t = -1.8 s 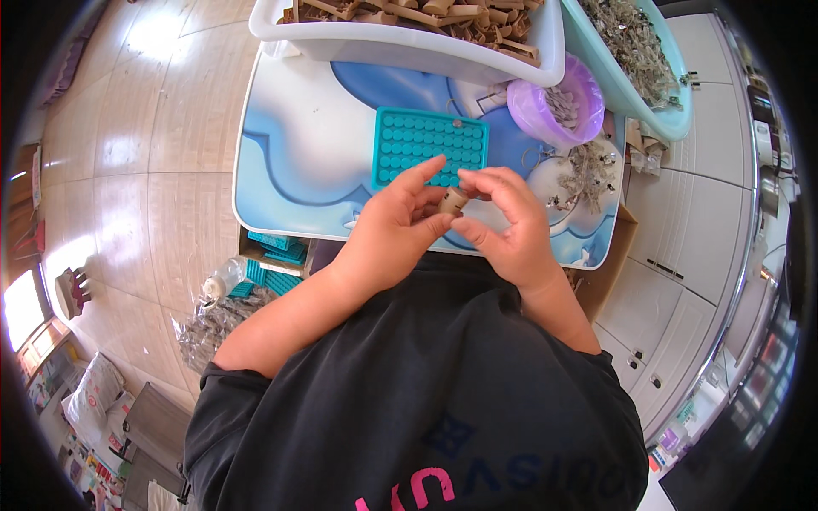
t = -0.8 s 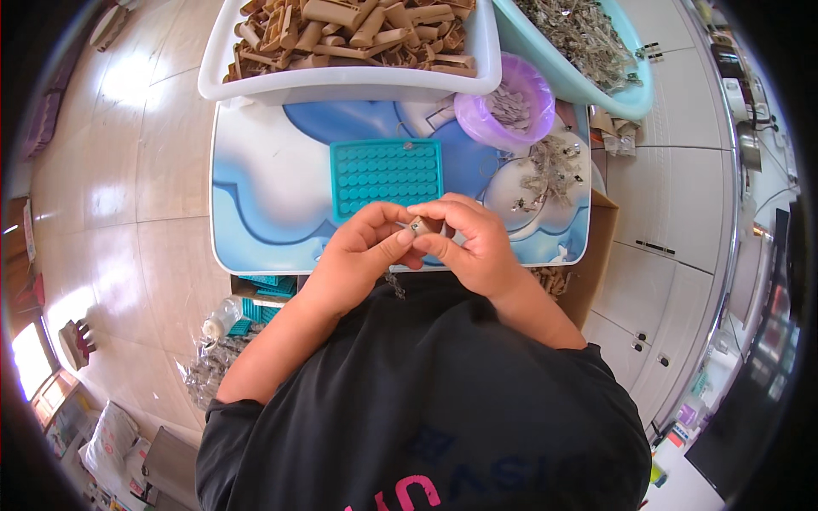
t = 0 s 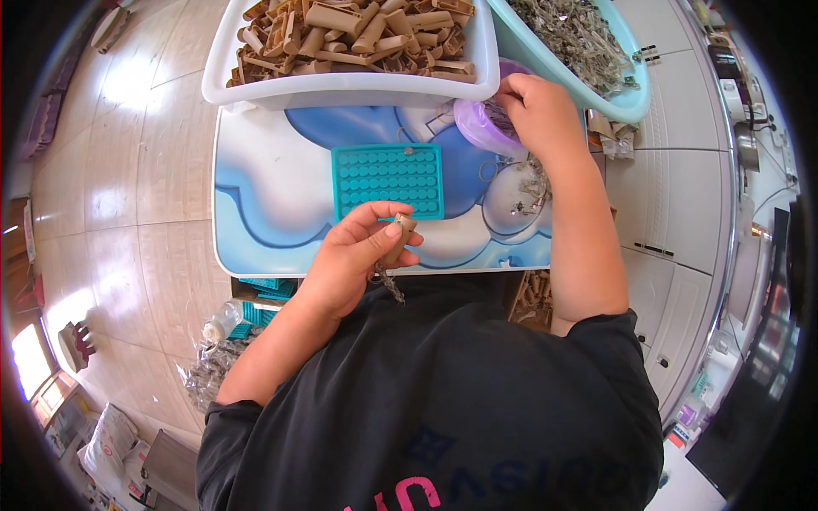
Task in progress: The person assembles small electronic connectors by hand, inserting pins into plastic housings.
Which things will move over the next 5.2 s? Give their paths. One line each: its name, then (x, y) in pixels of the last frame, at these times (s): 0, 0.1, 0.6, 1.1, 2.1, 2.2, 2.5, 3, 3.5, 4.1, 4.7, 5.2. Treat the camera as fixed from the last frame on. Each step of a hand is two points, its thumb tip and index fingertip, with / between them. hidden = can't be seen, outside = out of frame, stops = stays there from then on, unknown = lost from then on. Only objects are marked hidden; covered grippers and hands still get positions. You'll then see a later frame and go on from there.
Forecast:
brown plastic housing: (395, 240) (396, 240) (401, 239) (404, 237) (412, 236) (413, 236) (415, 234) (417, 235) (419, 224) hidden hidden hidden
small clear plastic pull tab: hidden hidden (470, 170) (414, 223) (422, 221) (423, 221) (422, 221) (426, 219) hidden hidden hidden hidden
bundle of clear and pink plastic bags: (243, 107) (243, 107) (243, 107) (243, 107) (243, 107) (243, 107) (243, 107) (243, 107) (243, 107) (248, 100) (262, 166) (251, 138)
white bin of brown housings: (353, 50) (353, 50) (353, 50) (353, 50) (353, 50) (353, 50) (353, 50) (353, 50) (353, 50) (353, 50) (353, 50) (309, 6)
left hand: (395, 223)/(407, 211) (394, 220)/(408, 209) (391, 213)/(413, 214) (389, 213)/(418, 217) (398, 211)/(422, 217) (400, 212)/(426, 216) (401, 210)/(426, 215) (402, 209)/(423, 216) (401, 216)/(409, 213) (238, 92)/(209, 73) (270, 193)/(244, 157) (266, 190)/(251, 163)
right hand: (502, 97)/(498, 90) (509, 96)/(506, 91) (481, 165)/(481, 162) (422, 225)/(423, 216) (427, 220)/(431, 216) (429, 219)/(433, 216) (427, 219)/(432, 218) (427, 220)/(431, 215) (415, 246)/(414, 201) (630, 256)/(633, 246) (594, 200)/(613, 176) (412, 72)/(418, 50)

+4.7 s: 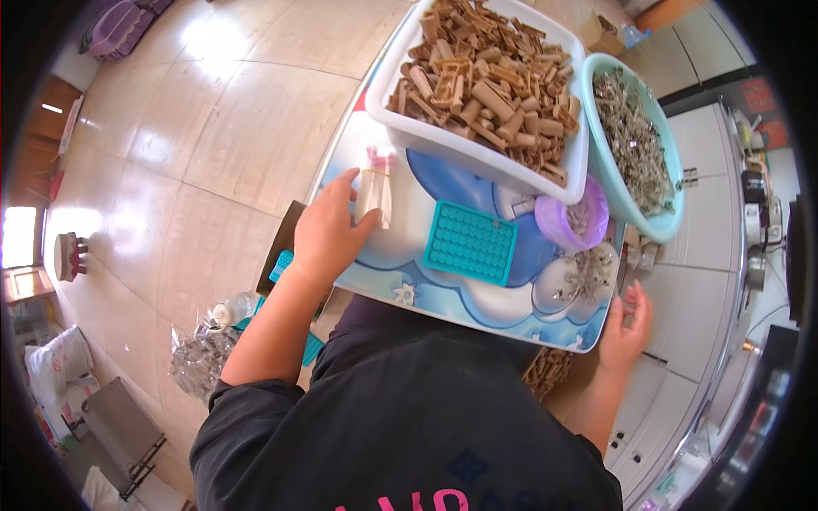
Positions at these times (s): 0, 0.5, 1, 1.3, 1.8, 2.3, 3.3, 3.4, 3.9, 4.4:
bundle of clear and pink plastic bags: (376, 189) (382, 162) stops
white bin of brown housings: (486, 92) (475, 75) (467, 59) (469, 56) (466, 66) stops
handful of wire bundles: hidden hidden hidden hidden hidden hidden hidden (656, 177) (661, 154) (675, 147)
left hand: (369, 215)/(357, 173) (368, 211)/(365, 182) (370, 212)/(370, 181) (369, 212)/(370, 181) (363, 180)/(347, 143) (420, 227)/(416, 193) (396, 219)/(396, 197) (392, 220)/(391, 198) stops
right hand: (619, 300)/(638, 284) (527, 166)/(537, 151) (500, 125)/(516, 135) (499, 120)/(517, 132) (557, 200)/(568, 205) (507, 286)/(512, 268) (666, 186)/(677, 178) (655, 166)/(673, 154) (660, 148)/(661, 139) (693, 130)/(689, 127)

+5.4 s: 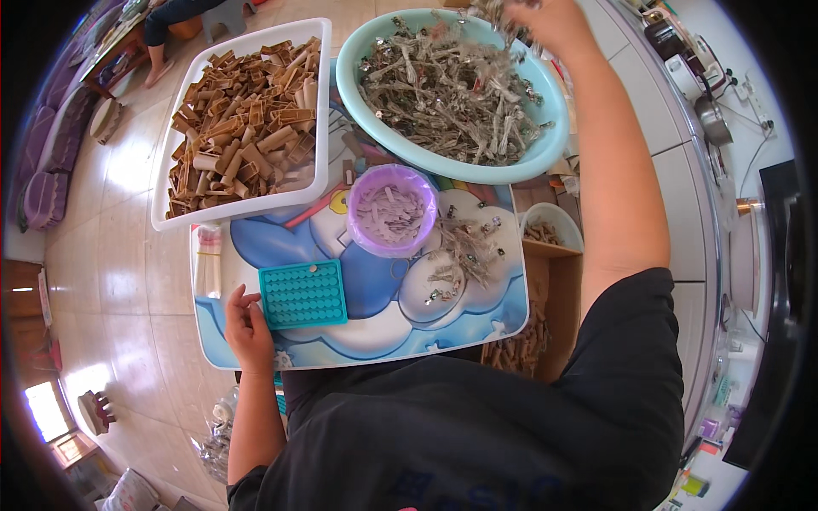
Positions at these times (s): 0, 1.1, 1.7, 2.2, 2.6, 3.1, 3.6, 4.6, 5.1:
handful of wire bundles: (505, 23) (488, 242) (457, 260) stops
small circuit board with coiled wire: hidden hidden (477, 317) (482, 319) (350, 368) (330, 350) (340, 361) (338, 361) (363, 321)
left hand: (250, 304)/(243, 287) (253, 299)/(246, 280) (252, 297)/(243, 279) (243, 303)/(234, 286) (340, 352)/(349, 339) (323, 348)/(333, 329) (319, 343)/(332, 339) (326, 347)/(340, 354) (265, 297)/(255, 280)
right hand: (507, 9)/(507, 5) (491, 259)/(490, 223) (480, 296)/(486, 289) (482, 323)/(488, 318) (368, 363)/(373, 360) (353, 355)/(358, 353) (342, 356)/(342, 344) (344, 347)/(346, 346) (361, 307)/(360, 307)

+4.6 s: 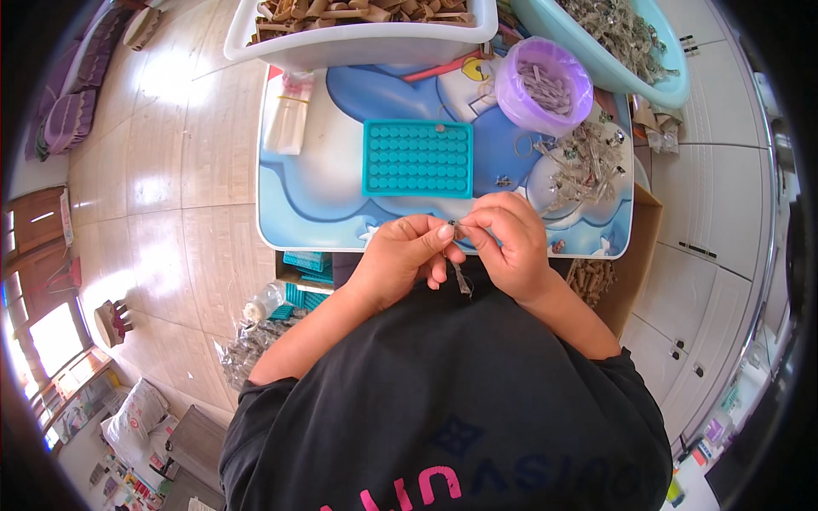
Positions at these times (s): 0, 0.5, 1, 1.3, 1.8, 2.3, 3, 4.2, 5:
bundle of clear and pink plastic bags: (289, 114) (289, 114) (289, 114) (329, 114) (453, 77) stops
small circuit board with coiled wire: (456, 243) (494, 199) (502, 200) (499, 201) (486, 215) (463, 229) stops
handful of brown plastic housings: hidden hidden hidden hidden hidden outside outside outside (202, 71)
left hand: (446, 223)/(456, 236) (365, 156)/(350, 136) (292, 127)/(272, 107) (298, 121)/(299, 111) (371, 95)/(368, 77) outside outside outside (150, 56)/(180, 31)
right hand: (467, 226)/(475, 223) (496, 182)/(492, 183) (504, 185)/(500, 189) (503, 188)/(497, 190) (488, 203)/(485, 207) (469, 218)/(465, 220) (463, 218)/(454, 214) stops

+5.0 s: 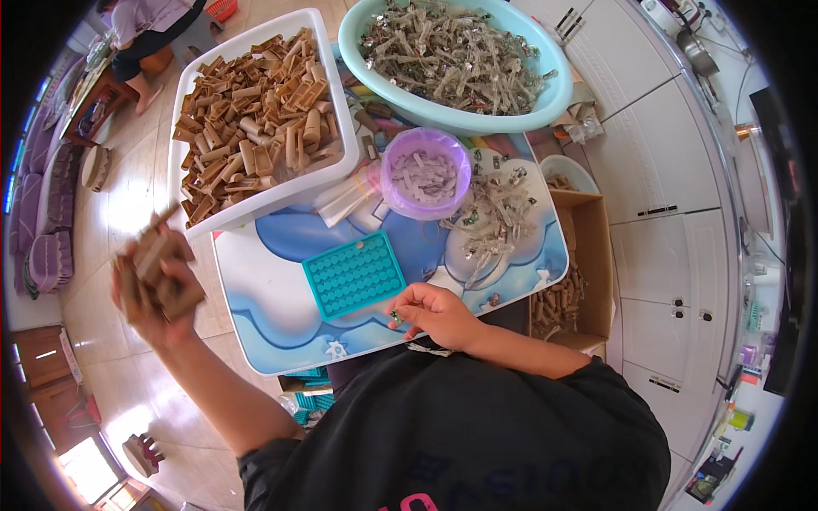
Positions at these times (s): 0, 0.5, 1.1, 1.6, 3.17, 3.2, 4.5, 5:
small circuit board with coiled wire: (399, 319) (392, 330) (378, 332) (380, 339) (367, 315) (367, 315) (360, 309) (357, 314)
handful of brown plastic housings: (159, 268) (253, 267) (267, 265) stops
brown plastic housing: hidden hidden hidden (257, 293) (375, 326) (376, 326) (361, 311) (356, 317)
left hand: (116, 265)/(129, 243) (266, 272)/(247, 244) (205, 289)/(216, 267) (265, 302)/(258, 296) (360, 314)/(370, 300) (360, 313)/(371, 300) (349, 305)/(355, 295) (343, 308)/(352, 295)
right hand: (398, 309)/(394, 310) (390, 322)/(387, 324) (375, 322)/(375, 325) (378, 327)/(379, 330) (374, 309)/(375, 305) (373, 310)/(374, 306) (376, 333)/(372, 325) (368, 282)/(367, 276)

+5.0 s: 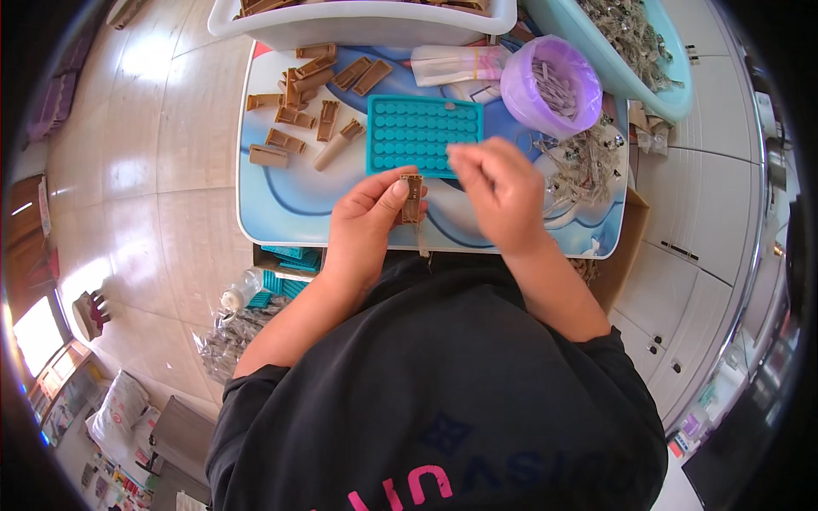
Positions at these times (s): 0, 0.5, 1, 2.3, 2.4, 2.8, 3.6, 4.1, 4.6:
empty teal battery tray: (423, 134) (423, 134) (425, 134) (172, 309) (198, 310) hidden hidden hidden hidden
silver button battery: (450, 106) (439, 124) hidden hidden hidden hidden hidden hidden hidden
left hand: (403, 183)/(414, 172) (393, 171)/(410, 162) (396, 176)/(413, 166) (391, 197)/(408, 182) (378, 195)/(390, 173) (395, 188)/(414, 179) (409, 182)/(425, 175) stops
right hand: (453, 164)/(454, 156) (445, 130)/(453, 125) (443, 187)/(451, 175) (232, 284)/(191, 261) (270, 242)/(231, 219) (494, 153)/(493, 144) (460, 186)/(470, 179) (434, 196)/(445, 189) (470, 169)/(474, 159)

